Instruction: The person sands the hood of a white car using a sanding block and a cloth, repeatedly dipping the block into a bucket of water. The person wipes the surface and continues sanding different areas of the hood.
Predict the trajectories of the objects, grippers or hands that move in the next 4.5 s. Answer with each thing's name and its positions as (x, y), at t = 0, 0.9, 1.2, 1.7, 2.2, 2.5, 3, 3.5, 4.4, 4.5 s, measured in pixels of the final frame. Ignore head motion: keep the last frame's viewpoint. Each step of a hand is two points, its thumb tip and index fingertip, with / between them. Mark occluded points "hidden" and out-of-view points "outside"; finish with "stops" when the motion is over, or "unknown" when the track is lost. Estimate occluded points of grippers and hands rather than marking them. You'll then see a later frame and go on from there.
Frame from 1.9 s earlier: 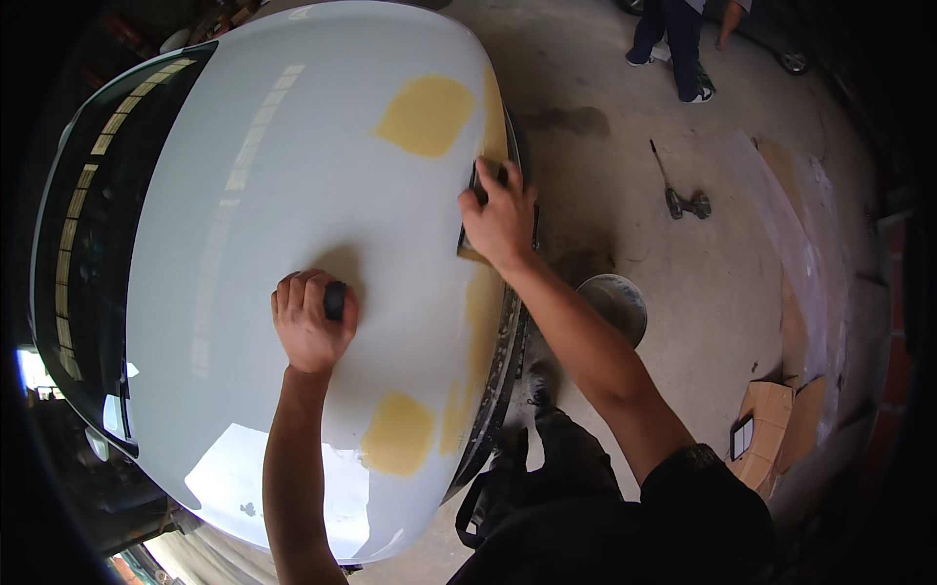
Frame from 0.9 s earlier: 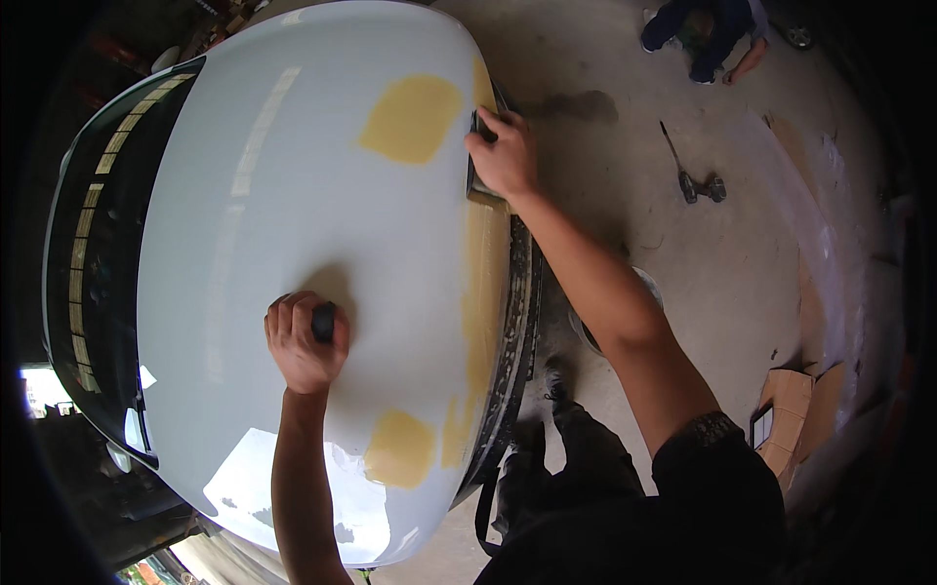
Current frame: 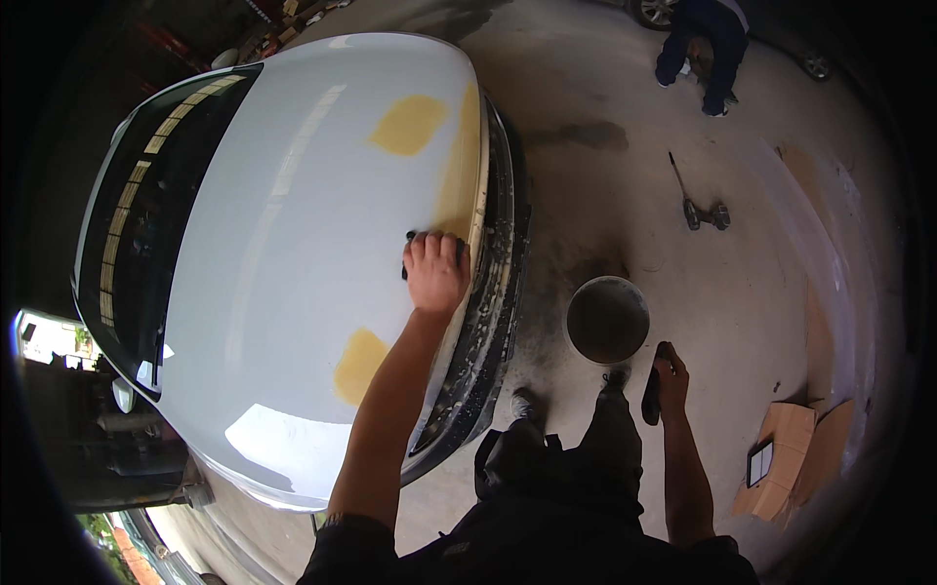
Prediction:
dark sanding block with sandpaper: (656, 383) (678, 311) (654, 301) (658, 345) (676, 411) (671, 368) (573, 264) (478, 235) (484, 143) (481, 149)
black cloth: (432, 252) hidden hidden (633, 302) (606, 353) (617, 331) (406, 195) (388, 189) stops
left hand: (463, 251)/(451, 240) (681, 332)/(671, 284) (661, 325)/(640, 278) (640, 350)/(628, 347) (609, 355)/(606, 354) (620, 344)/(616, 335) (437, 204)/(419, 178) (415, 218)/(408, 200) stops
right hand: (654, 360)/(663, 343) (672, 304)/(651, 308) (651, 298)/(630, 310) (656, 334)/(656, 325) (673, 398)/(675, 402) (668, 351)/(670, 352) (562, 243)/(567, 227) (464, 234)/(480, 203) (474, 122)/(492, 111) (472, 133)/(489, 121)

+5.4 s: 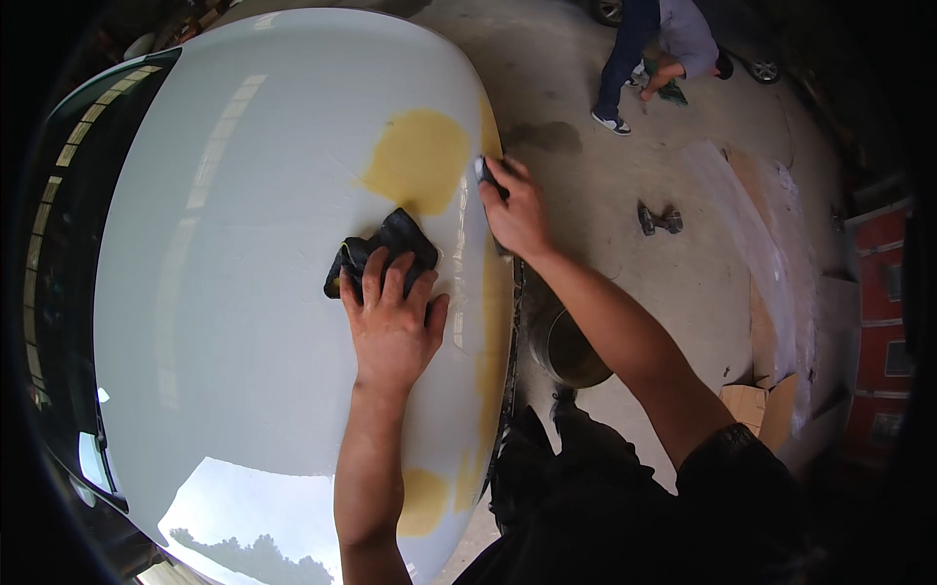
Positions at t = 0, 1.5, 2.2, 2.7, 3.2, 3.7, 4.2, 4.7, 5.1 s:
dark sanding block with sandpaper: (493, 196) (489, 267) (487, 183) (479, 183) (479, 190) (477, 219) (474, 239) (482, 200) (493, 295)
black cloth: (382, 253) (382, 253) (378, 249) (378, 250) (378, 252) (382, 251) (379, 257) (374, 257) (387, 219)
right hand: (486, 184)/(491, 160) (482, 273)/(487, 240) (486, 167)/(493, 147) (474, 175)/(484, 153) (473, 181)/(483, 155) (472, 210)/(478, 180) (469, 235)/(475, 201) (473, 195)/(482, 166) (483, 305)/(491, 270)

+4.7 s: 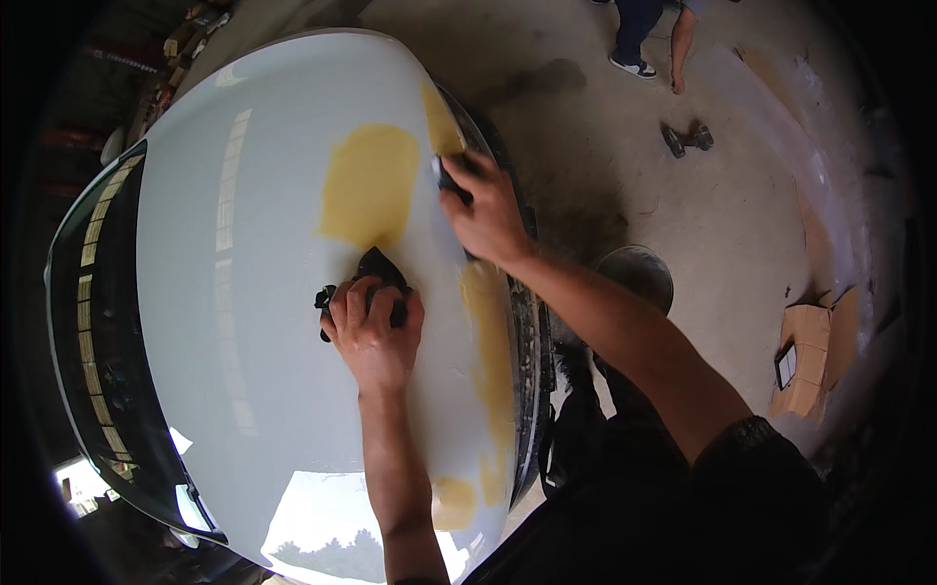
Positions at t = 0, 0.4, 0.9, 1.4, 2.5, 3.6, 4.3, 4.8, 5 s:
dark sanding block with sandpaper: (458, 196) (493, 292) (483, 233) (484, 225) (476, 216) (473, 213) (439, 121) (438, 93) (450, 128)
black cloth: (366, 288) (369, 243) (370, 213) (369, 211) (368, 211) (372, 219) stops
left hand: (406, 296)/(396, 303) (406, 252)/(396, 256) (406, 214)/(396, 213) (411, 212)/(401, 211) (409, 215)/(401, 213) (404, 225)/(397, 227) (413, 227)/(405, 227) stops
right hand: (447, 194)/(446, 161) (487, 304)/(484, 269) (468, 224)/(462, 182) (469, 226)/(471, 184) (458, 214)/(451, 174) (465, 215)/(461, 178) (416, 100)/(416, 75) (426, 83)/(430, 64) (428, 106)/(434, 83)

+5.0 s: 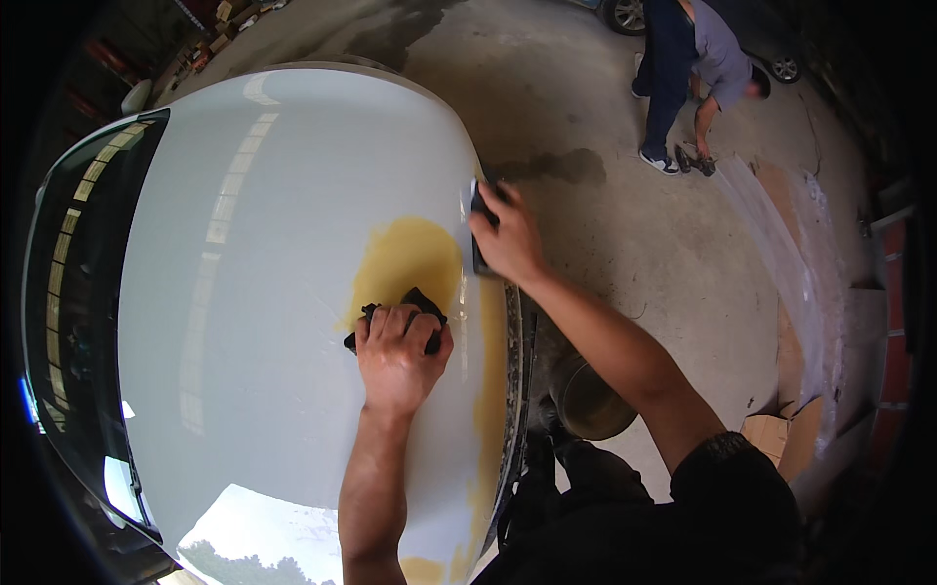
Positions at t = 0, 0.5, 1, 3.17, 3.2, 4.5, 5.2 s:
dark sanding block with sandpaper: (485, 227) (490, 308) (480, 203) (554, 332) (548, 330) (497, 315) (496, 276)
black cloth: (401, 317) (391, 320) (392, 320) (364, 326) (364, 326) (433, 227) (429, 196)
left hand: (435, 327)/(431, 331) (423, 335)/(424, 337) (424, 328)/(427, 331) (535, 358)/(524, 365) (532, 359)/(520, 370) (483, 297)/(504, 334) (473, 267)/(485, 308)
right hand: (470, 198)/(480, 173) (485, 309)/(490, 277) (471, 183)/(484, 163) (451, 249)/(377, 217) (423, 266)/(339, 240) (434, 251)/(423, 244) (429, 217)/(416, 208)

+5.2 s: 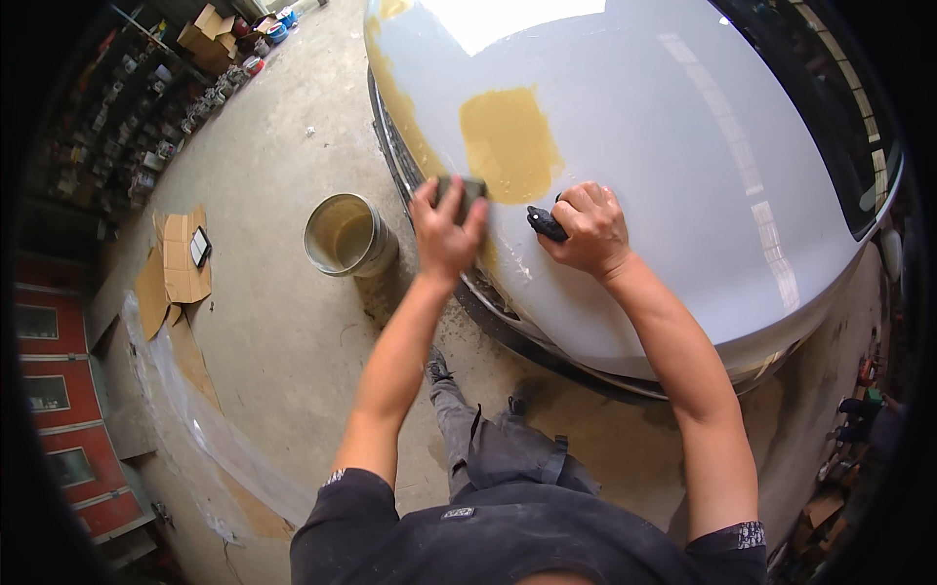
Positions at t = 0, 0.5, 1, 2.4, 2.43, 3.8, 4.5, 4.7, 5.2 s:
dark sanding block with sandpaper: (461, 209) (432, 162) (431, 178) (472, 249) (466, 235) (447, 174) (476, 231) (442, 172) (413, 140)
black cloth: (550, 221) (542, 216) (537, 211) (532, 213) (532, 212) (550, 160) stops
left hand: (485, 205)/(456, 177) (442, 148)/(411, 143) (432, 162)/(403, 150) (474, 234)/(440, 213) (463, 216)/(430, 198) (450, 157)/(426, 137) (486, 212)/(462, 180) (450, 160)/(427, 140) (408, 124)/(386, 115)
right hand: (547, 225)/(562, 221) (538, 213)/(534, 205) (534, 211)/(533, 200) (528, 212)/(534, 206) (528, 213)/(534, 206) (547, 163)/(555, 158) stops

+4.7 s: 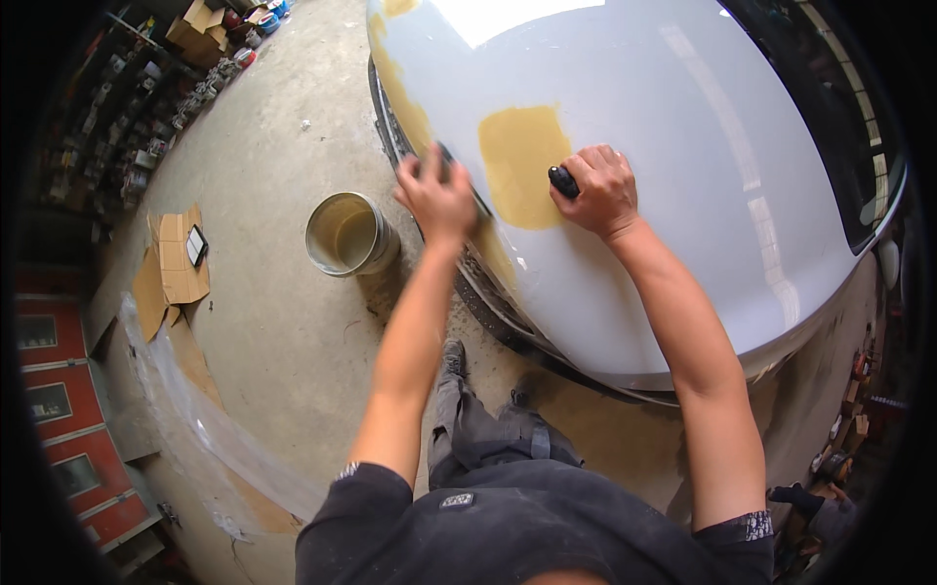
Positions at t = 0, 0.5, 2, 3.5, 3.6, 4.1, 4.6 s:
dark sanding block with sandpaper: (452, 184) (420, 147) (416, 114) (444, 181) (446, 179) (421, 158) (419, 129)
black cloth: (568, 181) (573, 186) (575, 189) (517, 114) (517, 114) (526, 120) (525, 124)
left hand: (460, 173)/(436, 150) (415, 131)/(391, 121) (412, 103)/(392, 97) (450, 160)/(430, 137) (453, 184)/(434, 160) (433, 143)/(411, 119) (436, 114)/(421, 86)
right hand: (560, 178)/(570, 173) (564, 182)/(573, 178) (568, 184)/(574, 179) (512, 119)/(519, 113) (509, 114)/(516, 106) (520, 118)/(523, 109) (519, 125)/(523, 113)

